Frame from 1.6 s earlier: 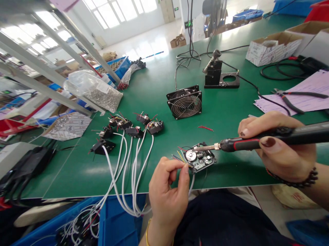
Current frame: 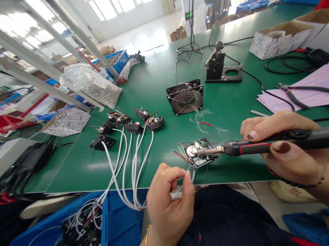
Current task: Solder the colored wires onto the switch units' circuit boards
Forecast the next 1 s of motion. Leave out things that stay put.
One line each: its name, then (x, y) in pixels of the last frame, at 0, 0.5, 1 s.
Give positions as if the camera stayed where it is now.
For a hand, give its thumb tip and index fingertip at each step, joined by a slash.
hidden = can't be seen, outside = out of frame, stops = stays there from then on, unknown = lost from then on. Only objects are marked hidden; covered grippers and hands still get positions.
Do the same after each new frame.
left hand: (183, 174)/(188, 179) (182, 168)/(188, 173) (182, 165)/(188, 170)
right hand: (268, 144)/(252, 143) (261, 147)/(246, 147) (263, 147)/(248, 146)

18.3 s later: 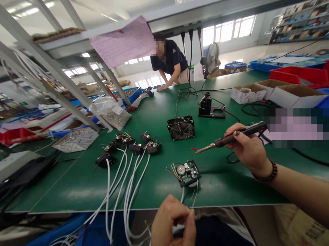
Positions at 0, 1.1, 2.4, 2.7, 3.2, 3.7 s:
black and red soldering iron: (232, 138) (226, 152) (226, 153) (227, 153) (227, 153) (231, 150)
right hand: (232, 130)/(227, 136) (225, 150)/(223, 149) (224, 151)/(224, 150) (225, 151)/(223, 150) (225, 151)/(223, 150) (231, 148)/(229, 145)

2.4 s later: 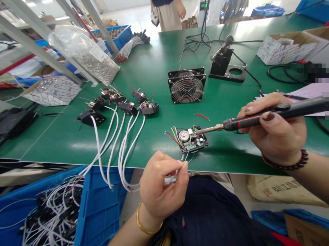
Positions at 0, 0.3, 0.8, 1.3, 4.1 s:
black and red soldering iron: (256, 120) (256, 120) (257, 120) (266, 116) (248, 112)
right hand: (258, 116)/(249, 116) (259, 116)/(249, 116) (259, 115)/(248, 116) (273, 111)/(261, 109) (236, 114)/(226, 105)

